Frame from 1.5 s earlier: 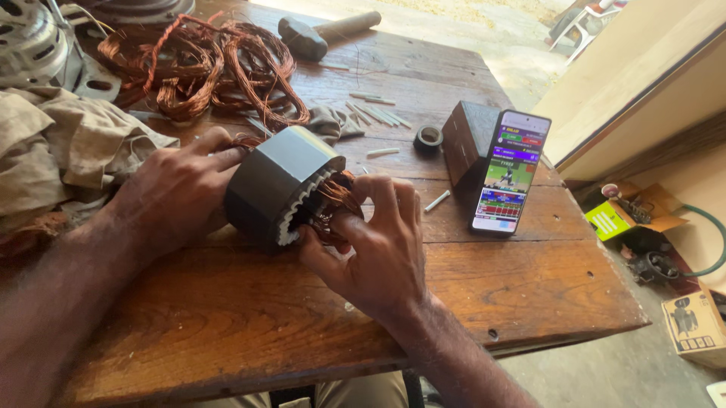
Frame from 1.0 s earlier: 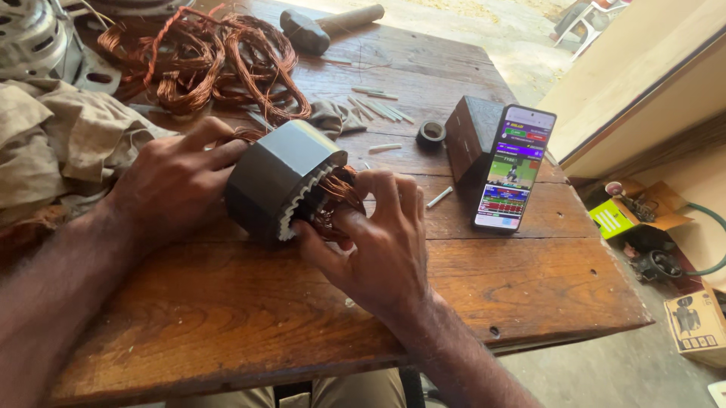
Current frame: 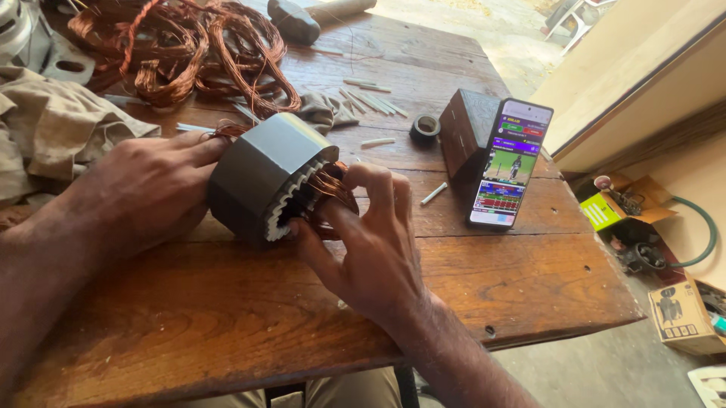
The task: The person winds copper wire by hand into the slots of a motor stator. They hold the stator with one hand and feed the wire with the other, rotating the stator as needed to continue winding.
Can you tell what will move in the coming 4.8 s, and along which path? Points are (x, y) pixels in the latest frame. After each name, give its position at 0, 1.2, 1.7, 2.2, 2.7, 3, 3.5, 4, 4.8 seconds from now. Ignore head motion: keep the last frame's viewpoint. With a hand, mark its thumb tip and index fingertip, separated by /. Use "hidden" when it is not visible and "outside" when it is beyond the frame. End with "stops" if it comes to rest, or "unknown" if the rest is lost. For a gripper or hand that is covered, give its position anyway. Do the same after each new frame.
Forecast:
left hand: (212, 189)/(229, 164) (202, 183)/(207, 169) (234, 199)/(238, 169) (237, 205)/(243, 153) (234, 201)/(246, 165) (239, 215)/(263, 189) (230, 216)/(255, 180) (233, 200)/(253, 176) (222, 180)/(228, 158)
right hand: (300, 232)/(312, 207) (299, 221)/(323, 213) (316, 243)/(330, 209) (314, 237)/(322, 206) (318, 240)/(325, 203) (315, 237)/(316, 202) (311, 231)/(313, 201) (315, 234)/(313, 209) (314, 240)/(319, 211)

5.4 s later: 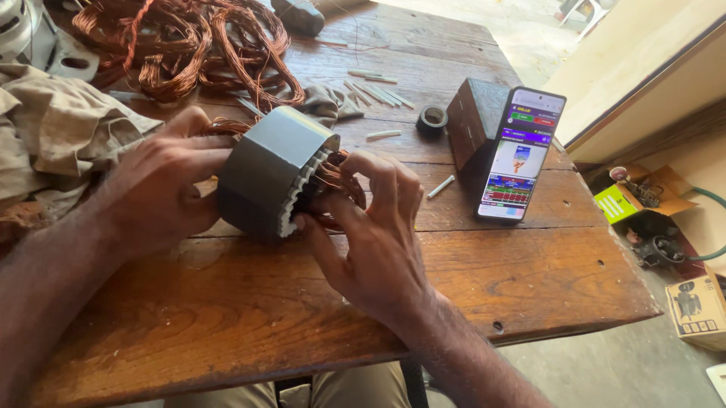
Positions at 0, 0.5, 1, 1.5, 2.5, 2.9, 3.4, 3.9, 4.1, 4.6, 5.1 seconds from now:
left hand: (232, 194)/(249, 181) (227, 200)/(250, 164) (249, 196)/(248, 157) (237, 188)/(243, 154) (246, 197)/(246, 181) (239, 202)/(262, 187) (235, 198)/(257, 182) (226, 193)/(226, 169) (220, 169)/(223, 162) (215, 166)/(218, 161) (216, 148)/(227, 158)
right hand: (304, 229)/(313, 205) (297, 229)/(313, 210) (297, 229)/(317, 212) (312, 238)/(322, 203) (331, 224)/(340, 201) (322, 237)/(312, 205) (318, 237)/(316, 199) (312, 247)/(329, 200) (309, 248)/(333, 202) (308, 247)/(331, 218) (316, 228)/(328, 213)

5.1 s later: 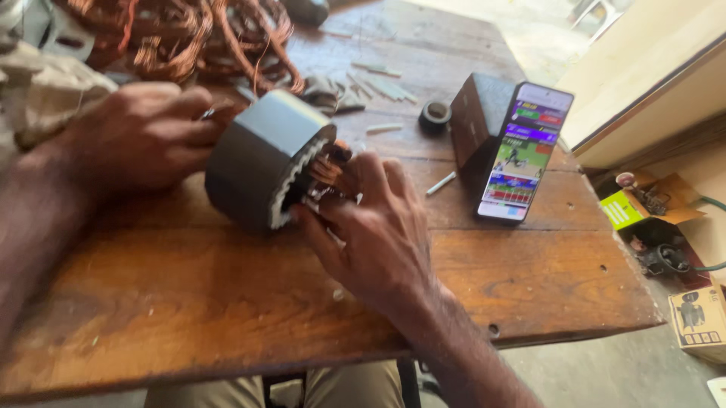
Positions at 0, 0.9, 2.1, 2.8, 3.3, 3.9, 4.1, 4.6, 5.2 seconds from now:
grey motor stator: (269, 161) (254, 160) (263, 158) (267, 160) (268, 160) (266, 160) stops
left hand: (202, 133)/(214, 144) (209, 198)/(230, 202) (202, 171)/(233, 176) (218, 177)/(233, 149) (219, 148)/(223, 141) (219, 150)/(200, 143) (220, 136)/(198, 145) (226, 178)/(228, 158) (224, 195)/(243, 181)
right hand: (297, 219)/(311, 204) (290, 195)/(306, 200) (290, 225)/(292, 209) (314, 222)/(321, 193) (313, 223)/(324, 189) (316, 225)/(322, 194) (314, 226)/(321, 191) (305, 222)/(314, 190) (295, 210)/(290, 185)

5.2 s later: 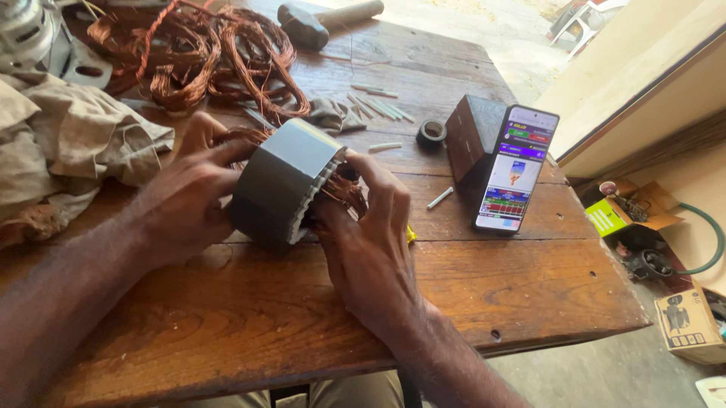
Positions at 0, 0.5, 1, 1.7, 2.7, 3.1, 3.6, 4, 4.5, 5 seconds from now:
grey motor stator: (286, 182) (287, 183) (287, 183) (286, 183) (286, 185) (283, 182) (268, 172) (265, 171) (230, 152) (232, 152)
copper wire coil: (344, 194) (344, 194) (340, 196) (345, 196) (344, 197) (345, 193) (334, 162) (326, 163) (307, 157) (288, 150)
left hand: (246, 215)/(265, 201) (255, 210)/(264, 175) (235, 190)/(245, 182) (236, 194)/(243, 169) (236, 194)/(239, 182) (235, 202)/(273, 156) (241, 182)/(240, 154) (232, 172)/(237, 127) (201, 170)/(206, 145) (196, 175)/(201, 145)
right hand: (320, 228)/(316, 205) (321, 240)/(328, 210) (311, 239)/(309, 217) (326, 248)/(326, 213) (321, 250)/(329, 216) (303, 230)/(306, 211) (300, 215)/(320, 215) (287, 213)/(285, 161) (256, 200)/(257, 175) (273, 206)/(261, 186)

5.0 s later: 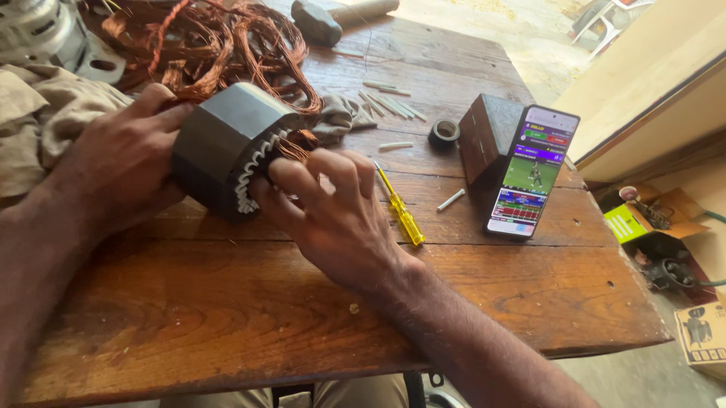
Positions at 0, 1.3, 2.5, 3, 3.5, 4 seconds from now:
left hand: (200, 172)/(205, 142) (174, 175)/(214, 149) (178, 160)/(210, 140) (163, 174)/(197, 168) (167, 174)/(178, 168) (177, 181)/(188, 156)
right hand: (274, 206)/(261, 186) (270, 191)/(255, 176) (282, 201)/(259, 176) (282, 202)/(258, 184) (270, 192)/(269, 173) (277, 193)/(273, 177)

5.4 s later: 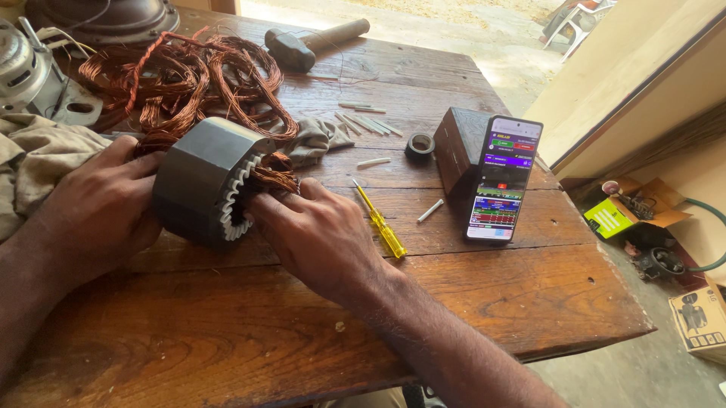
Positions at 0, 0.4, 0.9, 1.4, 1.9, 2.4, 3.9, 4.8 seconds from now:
left hand: (164, 208)/(168, 195) (164, 206)/(167, 193) (160, 212)/(172, 193) (159, 211)/(172, 190) (160, 214)/(173, 192) (157, 209)/(174, 192) (126, 212)/(122, 190) (176, 219)/(183, 185)
right hand: (257, 223)/(256, 207) (254, 222)/(257, 206) (252, 225)/(254, 203) (254, 226)/(252, 202) (253, 226)/(253, 203) (258, 230)/(252, 203) (256, 217)/(257, 210) (275, 208)/(270, 194)

